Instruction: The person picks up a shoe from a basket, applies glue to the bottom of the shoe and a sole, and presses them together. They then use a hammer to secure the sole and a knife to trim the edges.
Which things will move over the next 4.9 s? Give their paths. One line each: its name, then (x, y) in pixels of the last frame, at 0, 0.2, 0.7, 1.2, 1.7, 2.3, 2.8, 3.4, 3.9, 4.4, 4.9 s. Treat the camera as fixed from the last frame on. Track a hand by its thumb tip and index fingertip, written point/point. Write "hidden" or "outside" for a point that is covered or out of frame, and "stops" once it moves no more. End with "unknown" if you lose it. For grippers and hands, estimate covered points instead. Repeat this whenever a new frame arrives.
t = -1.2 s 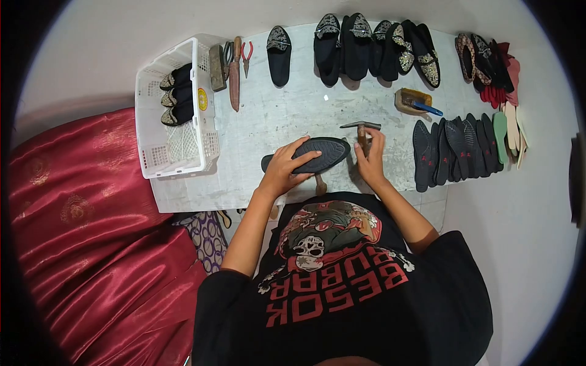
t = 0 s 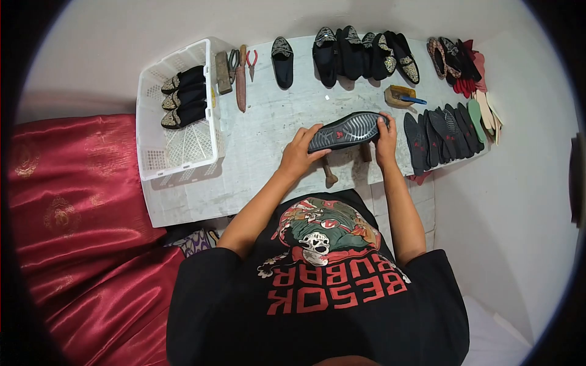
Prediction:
black loafer with silver patterned toe: (344, 132) (350, 128) (352, 131) (360, 117) (399, 118) (392, 136) (379, 115) (372, 112) (352, 122) (328, 115) (321, 116)
left hand: (327, 153)/(320, 125) (332, 146)/(324, 121) (338, 149)/(326, 126) (347, 137)/(333, 114) (375, 120)/(375, 143) (372, 118)/(398, 142) (361, 102)/(393, 113) (355, 81)/(349, 64) (308, 88)/(320, 85) (272, 96)/(289, 93) (260, 111)/(278, 104)
right hand: (379, 118)/(377, 112) (387, 115)/(383, 110) (386, 119)/(384, 115) (392, 100)/(388, 93) (423, 97)/(416, 91) (404, 87)/(387, 96) (395, 118)/(385, 106) (391, 140)/(379, 121) (384, 128)/(370, 124) (366, 120)/(363, 114) (355, 105)/(354, 103)

